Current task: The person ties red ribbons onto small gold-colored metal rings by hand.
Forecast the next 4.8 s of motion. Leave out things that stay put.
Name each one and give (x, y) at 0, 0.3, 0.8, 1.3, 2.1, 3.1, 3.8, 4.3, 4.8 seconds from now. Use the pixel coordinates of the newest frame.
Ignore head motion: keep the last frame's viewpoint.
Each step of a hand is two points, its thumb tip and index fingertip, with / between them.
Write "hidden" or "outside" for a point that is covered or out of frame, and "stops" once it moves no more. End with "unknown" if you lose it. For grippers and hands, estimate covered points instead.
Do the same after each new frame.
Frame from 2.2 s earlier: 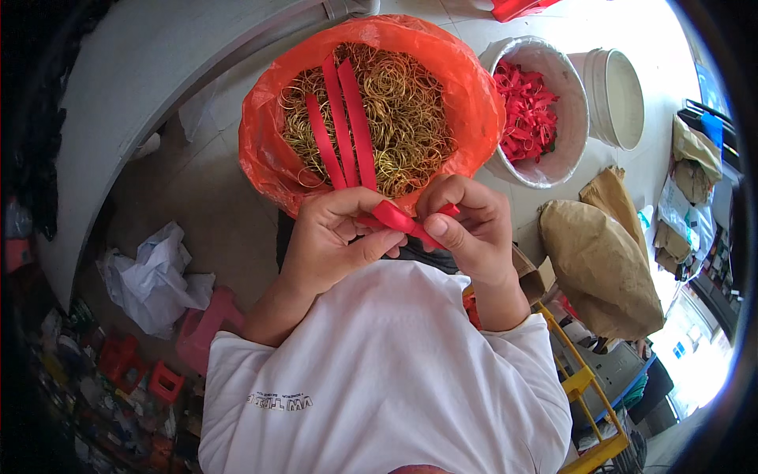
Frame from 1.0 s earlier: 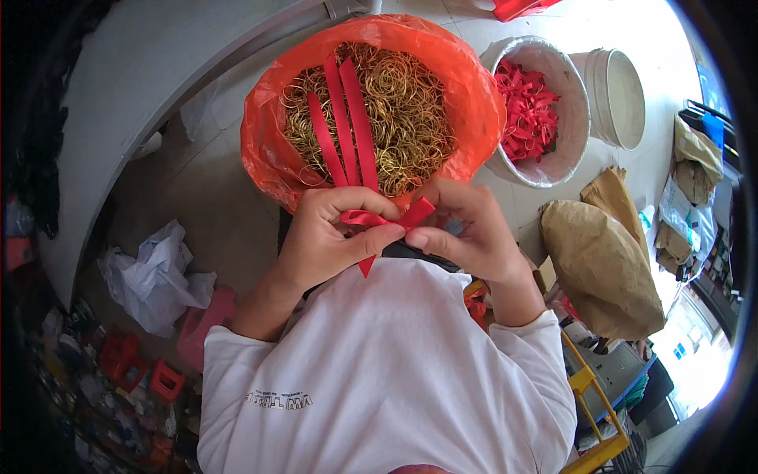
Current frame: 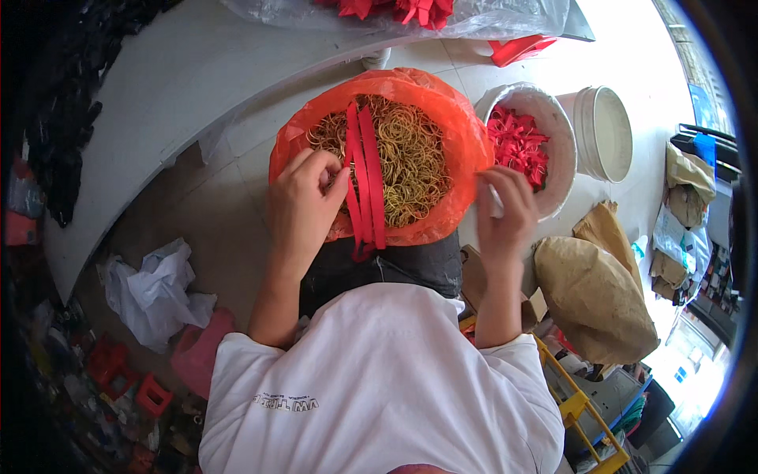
red ribbon: (351, 190) (365, 188) (373, 184) (375, 183) (376, 186) (303, 171) (379, 239) (401, 213) (379, 191)
red ribbon: hidden hidden hidden (369, 216) (368, 221) (315, 218) (306, 204) stops
left hand: (348, 172)/(329, 176) (359, 186)/(352, 181) (361, 175)/(364, 169) (363, 181)/(368, 170) (366, 190)/(370, 177) (253, 160)/(265, 133) (388, 221)/(405, 238) (382, 219)/(406, 216) (369, 215)/(374, 178)
right hand: (478, 184)/(483, 176) (367, 199)/(373, 187) (372, 203)/(376, 201) (383, 185)/(379, 184) (385, 196)/(375, 194) (380, 223)/(376, 212) (393, 205)/(406, 194) (446, 163)/(465, 161) (385, 209)/(387, 184)

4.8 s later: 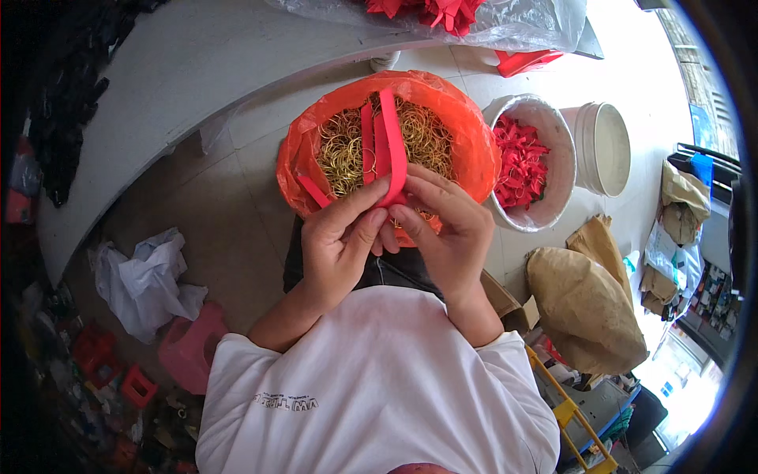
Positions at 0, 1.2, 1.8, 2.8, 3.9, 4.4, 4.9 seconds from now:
red ribbon: (394, 190) (393, 240) (401, 243) (394, 208) (407, 225) (406, 221) (396, 213)
small gold metal ring: hidden hidden hidden (458, 182) (446, 196) (422, 217) (409, 218)
left hand: (381, 213)/(389, 176) (391, 240)/(396, 227) (401, 253)/(404, 238) (393, 214)/(392, 201) (404, 228)/(406, 214) (396, 221)/(404, 205) (392, 211)/(391, 194)
right hand: (397, 208)/(402, 184) (418, 256)/(411, 239) (413, 237)/(413, 221) (459, 190)/(464, 180) (450, 202)/(444, 200) (432, 216)/(432, 212) (416, 229)/(420, 196)

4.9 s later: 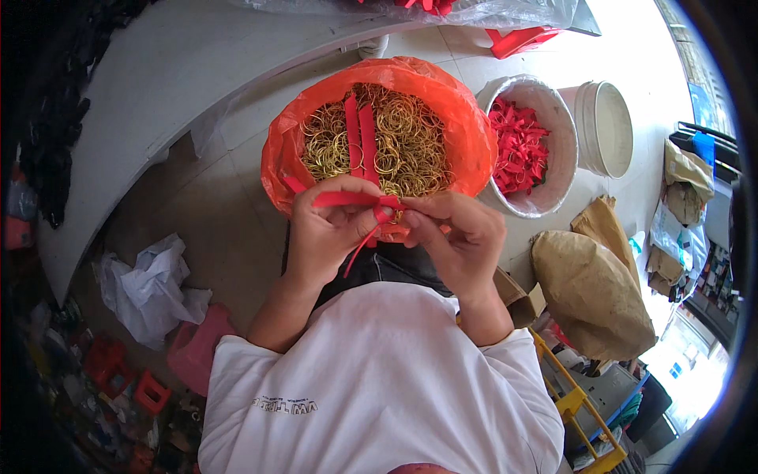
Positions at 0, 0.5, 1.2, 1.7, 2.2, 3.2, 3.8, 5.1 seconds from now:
red ribbon: (385, 210) (400, 255) (392, 231) (408, 238) (405, 232) (407, 248) (402, 260) hidden
red ribbon: (296, 186) (296, 186) (296, 186) (296, 186) (296, 186) (296, 186) (296, 186) (323, 217)
small gold metal ring: (398, 214) (407, 230) (403, 211) (404, 211) hidden hidden hidden hidden
left hand: (380, 208)/(378, 190) (394, 261)/(396, 238) (383, 235)/(381, 224) (391, 244)/(397, 237) (395, 240)/(392, 228) (395, 246)/(381, 253) (394, 267)/(385, 264) (315, 202)/(296, 215)
right hand: (407, 225)/(409, 191) (405, 254)/(413, 246) (403, 236)/(417, 232) (412, 221)/(405, 203) (412, 229)/(428, 224) (415, 247)/(426, 241) (422, 253)/(428, 257) (468, 176)/(474, 172)

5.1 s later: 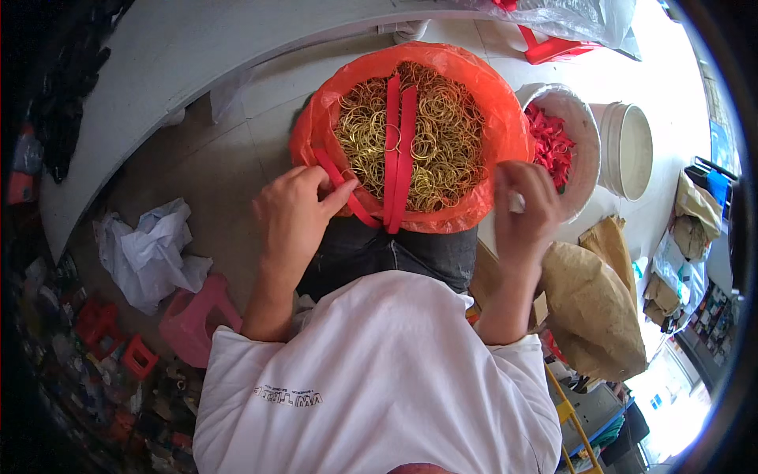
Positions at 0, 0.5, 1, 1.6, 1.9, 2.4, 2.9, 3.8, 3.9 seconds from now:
red ribbon: (347, 196) (335, 192) (382, 208) (367, 198) (428, 221) (441, 210) (428, 177) (427, 210) (426, 225)
left hand: (340, 179)/(319, 190) (268, 165)/(300, 130) (346, 136)/(381, 130) (311, 128)/(335, 123) (429, 205)/(431, 208) (425, 213)/(445, 206) (411, 206)/(425, 166) (415, 222)/(422, 207) (415, 231)/(421, 218)
right hand: (502, 173)/(508, 170) (411, 231)/(407, 221) (436, 293)/(430, 253) (431, 279)/(419, 257) (437, 208)/(447, 194) (478, 180)/(489, 180) (430, 199)/(440, 174) (431, 230)/(432, 207) (437, 244)/(435, 211)

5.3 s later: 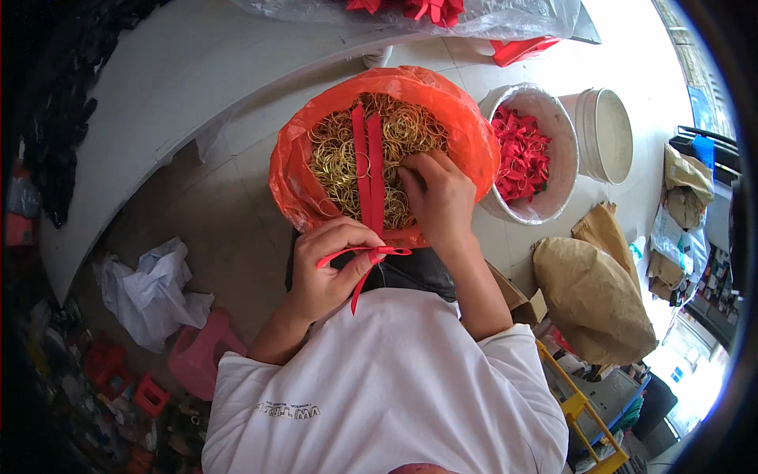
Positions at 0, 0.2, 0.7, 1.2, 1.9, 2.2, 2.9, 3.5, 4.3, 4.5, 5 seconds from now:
red ribbon: (378, 252) (372, 239) (388, 235) (362, 222) (346, 223) (369, 228) (379, 231) (393, 284) (394, 252) (396, 248) (406, 240)
small gold metal ring: hidden (414, 172) (422, 208) (432, 170) (375, 253) (390, 231) hidden hidden (429, 238) (417, 239) hidden
left hand: (380, 252)/(372, 241) (379, 240)/(374, 230) (395, 243)/(392, 229) (368, 232)/(367, 219) (340, 224)/(346, 219) (373, 230)/(376, 219) (378, 233)/(377, 220) (389, 285)/(388, 271) (379, 259)/(374, 251) (388, 252)/(389, 235) (390, 244)/(396, 233)
right hand: (408, 174)/(411, 166) (421, 185)/(423, 170) (418, 211)/(418, 200) (428, 184)/(423, 170) (388, 260)/(389, 253) (402, 238)/(401, 227) (395, 245)/(396, 219) (403, 282)/(413, 279) (418, 256)/(427, 247) (416, 254)/(419, 242) (406, 250)/(421, 234)

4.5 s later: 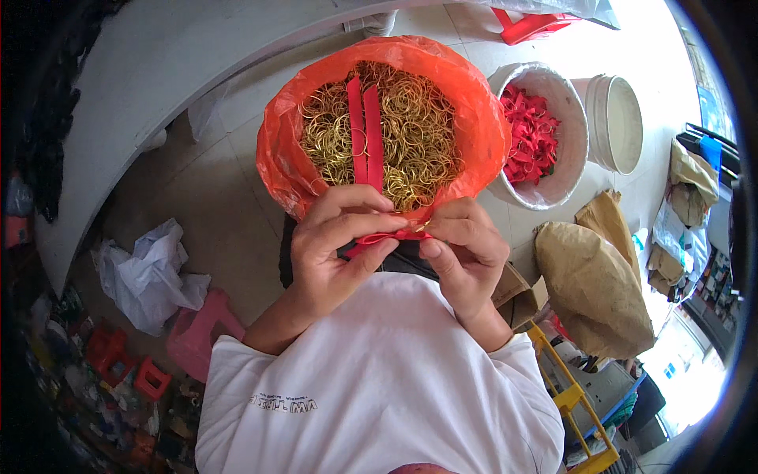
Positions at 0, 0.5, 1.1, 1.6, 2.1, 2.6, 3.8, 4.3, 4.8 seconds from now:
red ribbon: (397, 236) (408, 228) (396, 242) (399, 239) (398, 265) (401, 242) (404, 271) hidden hidden
left hand: (387, 240)/(389, 222) (389, 232)/(397, 220) (385, 238)/(379, 237) (389, 247)/(387, 231) (389, 257)/(373, 265) (398, 251)/(397, 238) (389, 262)/(387, 274) (362, 142)/(343, 141) (365, 146)/(351, 135)
right hand: (419, 243)/(422, 230) (407, 239)/(424, 222) (404, 238)/(412, 232) (409, 237)/(413, 228) (414, 254)/(420, 247) (411, 235)/(416, 237) (413, 267)/(420, 258) (554, 174)/(557, 170) (379, 129)/(387, 124)

